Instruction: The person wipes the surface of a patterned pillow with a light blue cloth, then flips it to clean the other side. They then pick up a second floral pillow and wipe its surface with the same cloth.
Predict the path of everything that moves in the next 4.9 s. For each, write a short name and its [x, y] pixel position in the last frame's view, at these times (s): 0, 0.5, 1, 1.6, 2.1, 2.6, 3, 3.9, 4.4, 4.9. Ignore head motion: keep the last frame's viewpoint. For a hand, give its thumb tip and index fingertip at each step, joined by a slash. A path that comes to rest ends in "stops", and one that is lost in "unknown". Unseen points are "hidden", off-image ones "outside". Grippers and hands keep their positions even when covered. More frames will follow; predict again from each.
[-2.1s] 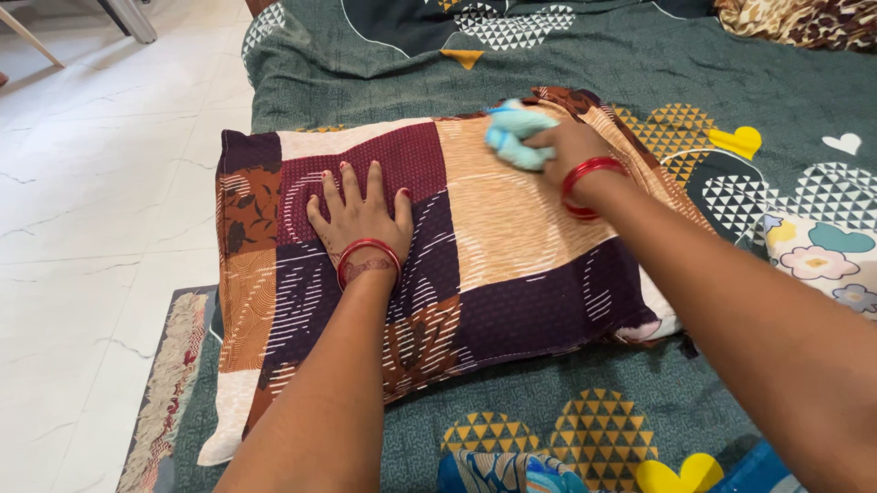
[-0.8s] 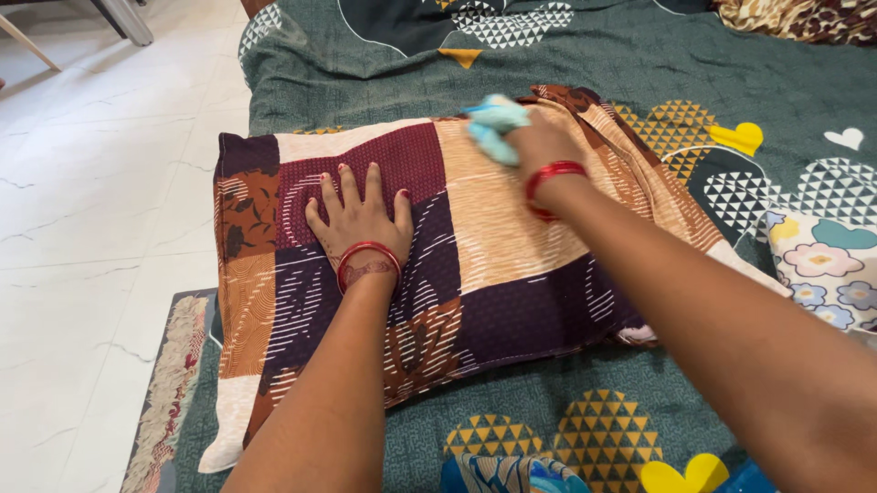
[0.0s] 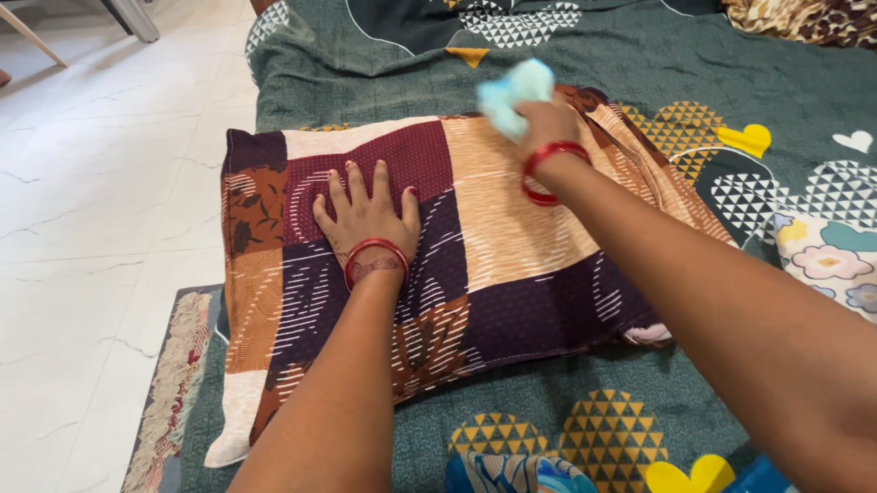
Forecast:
light blue cloth: [515, 97] [471, 121] [387, 140] [372, 154] [498, 89] [519, 116] [410, 196] [540, 183] [457, 212] [412, 236]
left hand: [406, 192]/[375, 162] [408, 189]/[377, 159] [407, 191]/[378, 163] [403, 197]/[377, 176] [402, 191]/[372, 160] [399, 190]/[370, 159] [415, 213]/[378, 176] [467, 311]/[401, 217] [471, 312]/[404, 217] [468, 306]/[408, 219]
right hand: [510, 128]/[507, 106] [489, 140]/[479, 128] [424, 178]/[393, 152] [412, 177]/[381, 163] [493, 129]/[494, 90] [538, 151]/[527, 126] [453, 238]/[423, 212] [545, 232]/[546, 193] [483, 258]/[468, 226] [456, 272]/[430, 241]

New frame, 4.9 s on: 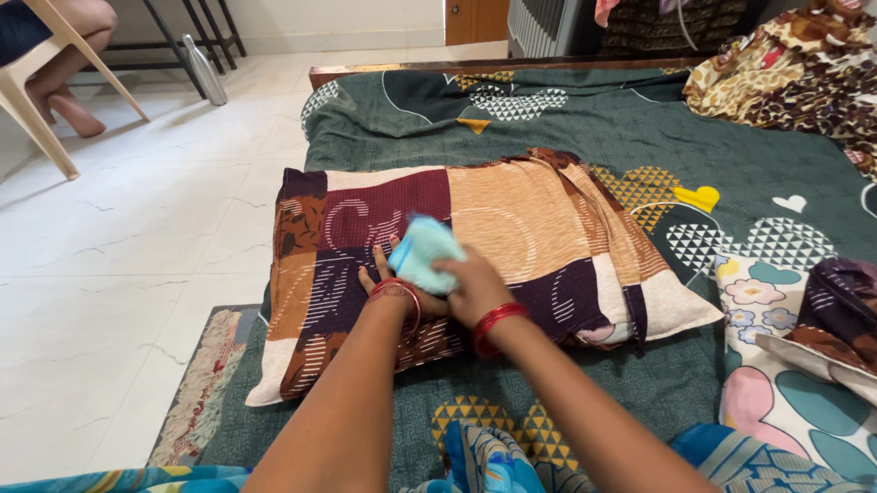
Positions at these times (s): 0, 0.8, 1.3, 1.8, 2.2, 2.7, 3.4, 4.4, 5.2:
light blue cloth: [426, 255] [439, 261] [484, 233] [539, 231] [471, 252] [447, 253] [432, 261] [533, 202] [458, 166]
left hand: [469, 313]/[422, 244] [473, 316]/[422, 247] [475, 318]/[421, 242] [477, 318]/[422, 242] [476, 319]/[424, 242] [474, 317]/[428, 252] [472, 314]/[428, 246] [388, 237]/[363, 207] [367, 224]/[360, 202]
right hand: [460, 285]/[440, 259] [471, 289]/[450, 271] [488, 272]/[488, 240] [536, 257]/[539, 229] [489, 283]/[476, 257] [472, 292]/[456, 263] [460, 301]/[441, 273] [533, 235]/[536, 204] [470, 212]/[462, 180]

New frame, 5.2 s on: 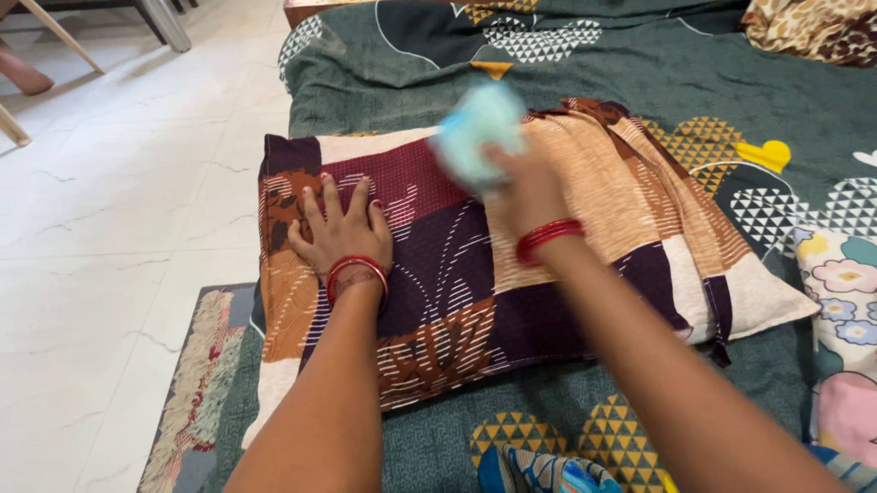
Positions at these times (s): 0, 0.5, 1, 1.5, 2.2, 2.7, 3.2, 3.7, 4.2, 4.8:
light blue cloth: [478, 133] [558, 144] [449, 172] [380, 170] [377, 173] [494, 102] [538, 131] [417, 172] [448, 135] [583, 166]
right hand: [494, 189]/[484, 149] [555, 182]/[555, 154] [478, 209]/[464, 185] [415, 194]/[385, 185] [417, 197]/[394, 186] [486, 143]/[495, 120] [554, 158]/[544, 135] [446, 201]/[422, 175] [463, 189]/[456, 156] [566, 197]/[577, 168]

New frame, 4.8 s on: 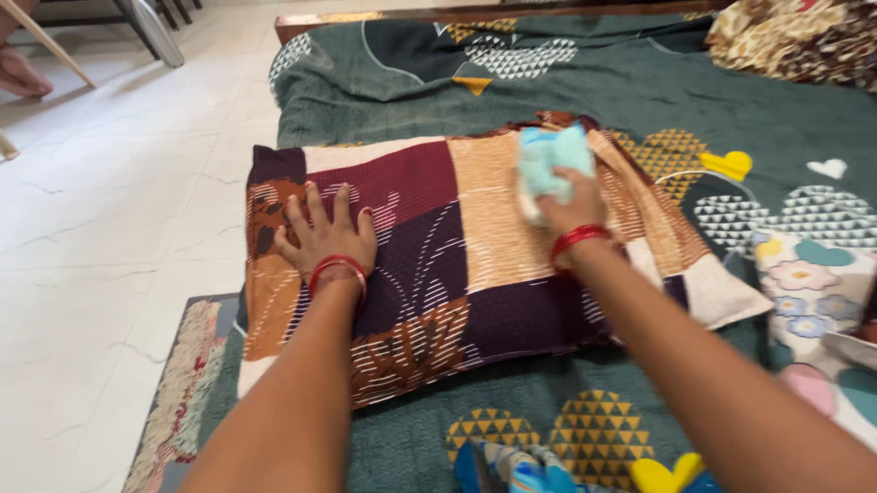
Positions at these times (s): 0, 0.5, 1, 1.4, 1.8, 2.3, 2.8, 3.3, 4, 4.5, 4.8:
light blue cloth: [554, 167] [542, 186] [448, 241] [514, 195] [518, 220] [420, 247] [501, 196] [551, 217] [584, 205] [464, 234] [556, 197]
left hand: [363, 214]/[341, 186] [414, 251]/[359, 207] [433, 362]/[397, 235] [439, 357]/[397, 231] [441, 359]/[399, 230] [443, 361]/[402, 238] [446, 360]/[403, 229] [452, 362]/[408, 227] [456, 357]/[411, 222] [456, 343]/[412, 222] [423, 297]/[375, 200]
right hand: [538, 196]/[549, 169] [548, 222]/[551, 194] [479, 265]/[460, 252] [525, 248]/[515, 214] [544, 253]/[527, 226] [461, 289]/[435, 266] [527, 242]/[509, 211] [567, 251]/[557, 228] [587, 241]/[582, 208] [487, 278]/[476, 245] [560, 238]/[558, 202]

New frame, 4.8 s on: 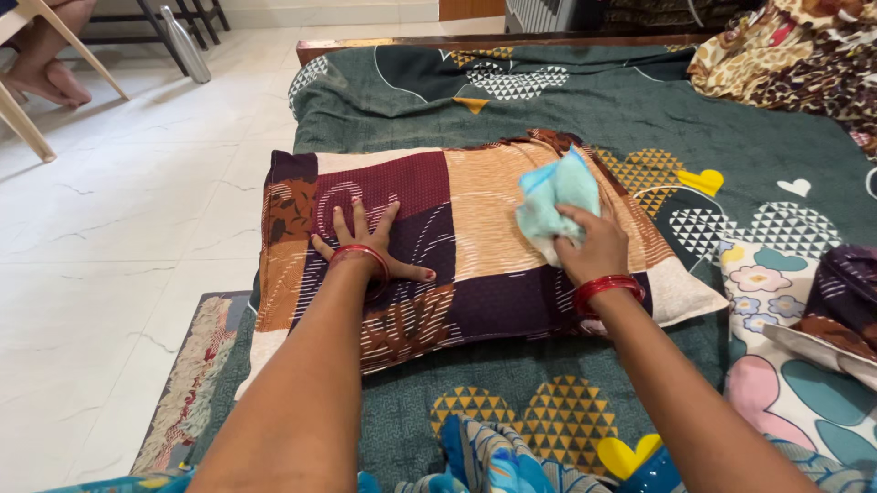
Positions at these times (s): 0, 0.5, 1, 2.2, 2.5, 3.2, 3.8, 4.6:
light blue cloth: [556, 200] [478, 211] [410, 211] [475, 143] [431, 185] [396, 179] [376, 182] [422, 238]
left hand: [436, 286]/[395, 201] [446, 277]/[395, 195] [404, 246]/[382, 209] [403, 222]/[381, 195] [404, 221]/[381, 194] [408, 223]/[385, 198] [410, 221]/[381, 191] [416, 259]/[393, 226]
right hand: [560, 236]/[558, 205] [498, 244]/[491, 218] [428, 262]/[409, 229] [481, 165]/[475, 141] [452, 206]/[441, 182] [414, 200]/[400, 179] [408, 210]/[395, 185] [452, 281]/[439, 255]

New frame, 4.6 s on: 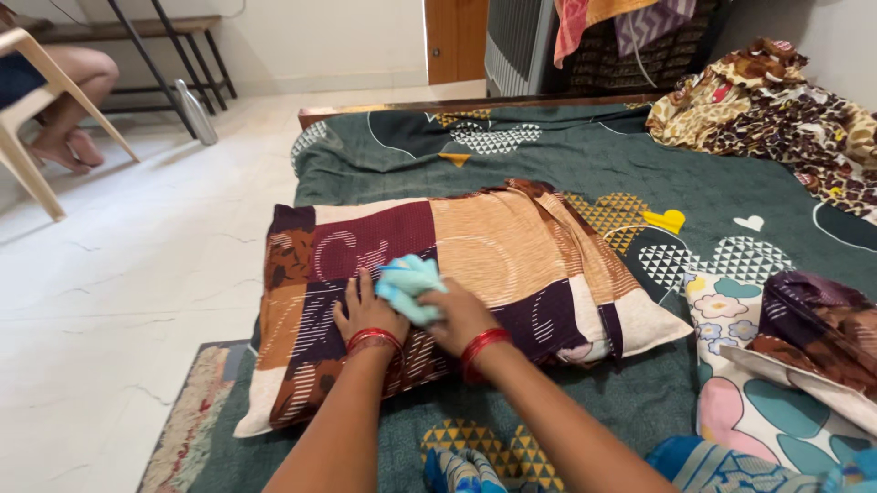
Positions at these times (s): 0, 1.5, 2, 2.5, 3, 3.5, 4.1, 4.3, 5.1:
light blue cloth: [410, 288] [517, 268] [535, 235] [524, 272] [540, 270] hidden hidden hidden hidden
maroon, purple and tan patchwork pillow: [440, 285] [429, 290] [413, 281] [334, 267] [349, 253] outside outside outside outside
left hand: [405, 307]/[385, 278] [441, 217]/[416, 219] [425, 187]/[402, 175] [286, 183]/[256, 191] [280, 165]/[268, 176] outside outside outside outside
right hand: [437, 326]/[425, 302] [527, 295]/[531, 273] [549, 267]/[550, 243] [480, 252]/[520, 255] [449, 271]/[459, 270] unknown

